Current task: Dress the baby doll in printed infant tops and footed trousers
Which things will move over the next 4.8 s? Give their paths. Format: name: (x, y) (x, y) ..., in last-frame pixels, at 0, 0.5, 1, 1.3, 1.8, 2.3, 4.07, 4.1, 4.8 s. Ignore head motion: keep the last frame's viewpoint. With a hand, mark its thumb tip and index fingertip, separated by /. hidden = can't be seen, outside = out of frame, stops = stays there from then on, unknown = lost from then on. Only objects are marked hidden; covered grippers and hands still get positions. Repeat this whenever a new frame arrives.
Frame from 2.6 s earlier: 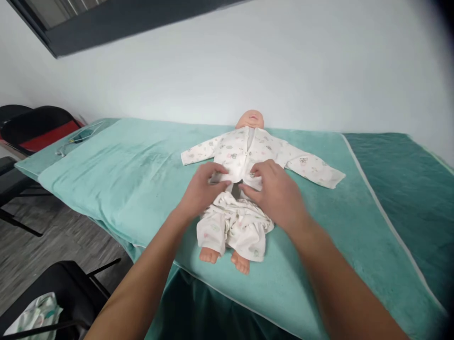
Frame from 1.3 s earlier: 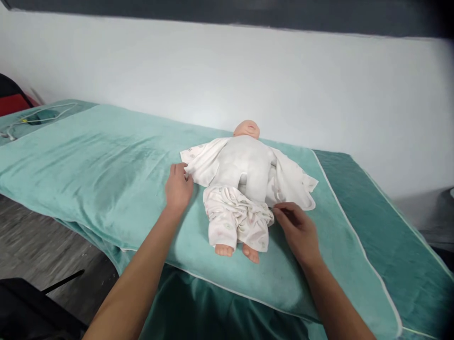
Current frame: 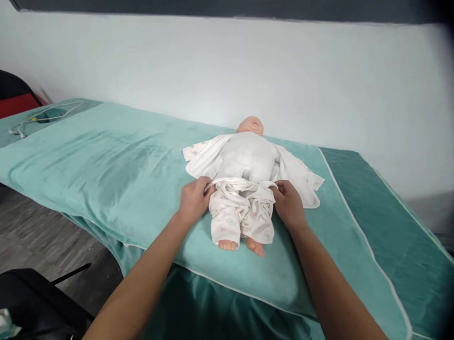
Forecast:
white printed infant trousers: (243, 209) (244, 211) (242, 214) (241, 210) (242, 203) (244, 201) (232, 206) (232, 206) (238, 207)
left hand: (213, 186)/(211, 186) (223, 180)/(223, 179) (225, 190)/(216, 190) (221, 180)/(213, 182) (224, 162)/(218, 167) (227, 160)/(222, 171) unknown
right hand: (269, 186)/(271, 188) (268, 191)/(264, 188) (266, 197)/(265, 188) (264, 192)/(263, 189) (269, 187)/(263, 188) (269, 181)/(270, 177) (256, 198)/(251, 188) (257, 199)/(251, 189) unknown

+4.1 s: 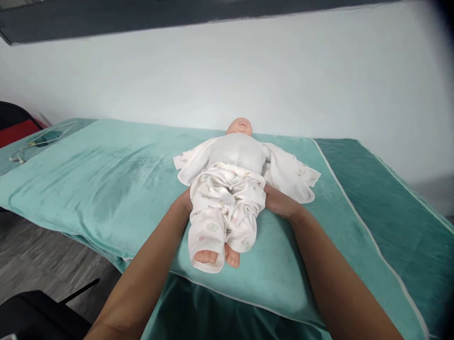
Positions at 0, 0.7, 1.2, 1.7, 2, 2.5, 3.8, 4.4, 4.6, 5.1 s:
baby doll: (233, 168) (235, 168) (238, 168) (238, 168) (238, 168) (238, 168) (238, 168) (241, 164) stops
white printed infant trousers: (226, 210) (231, 211) (234, 211) (236, 204) (237, 204) (238, 205) (238, 205) (243, 201) stops

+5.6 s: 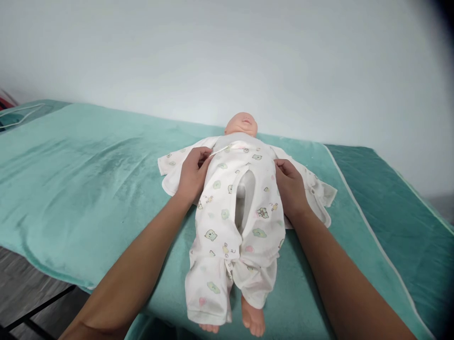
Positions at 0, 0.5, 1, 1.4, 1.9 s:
white printed infant trousers: (238, 225) (235, 226) (237, 223) (238, 218) (243, 213)
left hand: (213, 156)/(213, 153) (216, 146)/(213, 153) (223, 145)/(221, 151) (223, 139)/(221, 145) (220, 137)/(219, 140)
right hand: (268, 164)/(270, 170) (265, 160)/(270, 161) (261, 155)/(260, 157) (259, 145)/(257, 151) (260, 140)/(265, 148)

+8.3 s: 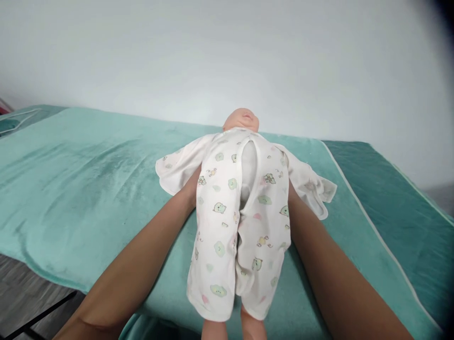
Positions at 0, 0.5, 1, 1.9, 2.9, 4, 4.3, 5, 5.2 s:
baby doll: hidden hidden (240, 169) (233, 187) (233, 187) (233, 187) (233, 187) (240, 179) (239, 174)
white printed infant trousers: hidden hidden (239, 206) (230, 226) (227, 238) (230, 251) (233, 239) (235, 217) (235, 214)

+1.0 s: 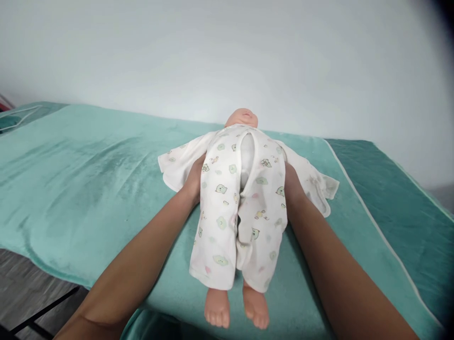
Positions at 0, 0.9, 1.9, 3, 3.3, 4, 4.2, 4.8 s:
baby doll: (243, 166) (237, 184) (237, 184) (237, 184) (237, 184) (242, 175) (242, 171) (242, 175)
white printed infant trousers: (241, 203) (234, 222) (231, 234) (234, 247) (236, 235) (237, 214) (238, 210) (242, 218)
left hand: (215, 156)/(220, 159) (187, 271)/(194, 258) (199, 328)/(211, 318) outside (189, 255)/(203, 245) (220, 197)/(223, 175) (224, 195)/(223, 174) (210, 200)/(210, 201)
right hand: (265, 161)/(262, 159) (242, 315)/(233, 302) (261, 302)/(258, 280) outside (289, 279)/(283, 268) (253, 207)/(247, 190) (253, 205)/(249, 193) (267, 225)/(260, 222)

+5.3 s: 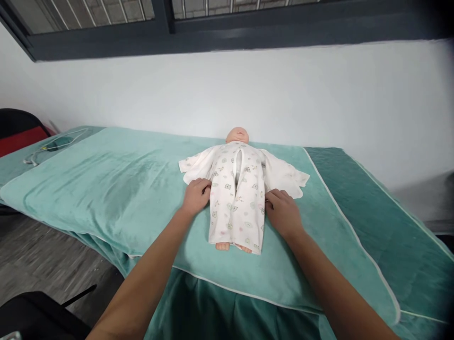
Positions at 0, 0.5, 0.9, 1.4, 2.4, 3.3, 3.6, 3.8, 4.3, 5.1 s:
white printed infant top: (240, 168) (240, 168) (240, 171) (240, 169) (238, 167) (237, 158) (239, 164) (240, 165) (239, 171) (239, 170)
left hand: (206, 187)/(212, 190) (198, 178)/(202, 176) (194, 176)/(195, 170) (195, 176)/(193, 170) (195, 175)/(193, 171) (227, 152)/(224, 155) (242, 164)/(240, 173) (225, 147)/(229, 152) (237, 141)/(238, 145) (240, 137)/(240, 139)
right hand: (270, 202)/(263, 203) (293, 188)/(288, 185) (289, 184)/(300, 190) (293, 187)/(302, 192) (252, 193)/(257, 195) (239, 144)/(237, 148) (247, 142)/(242, 141) (252, 142)/(251, 143) (244, 147)/(248, 150) (243, 138)/(242, 140)

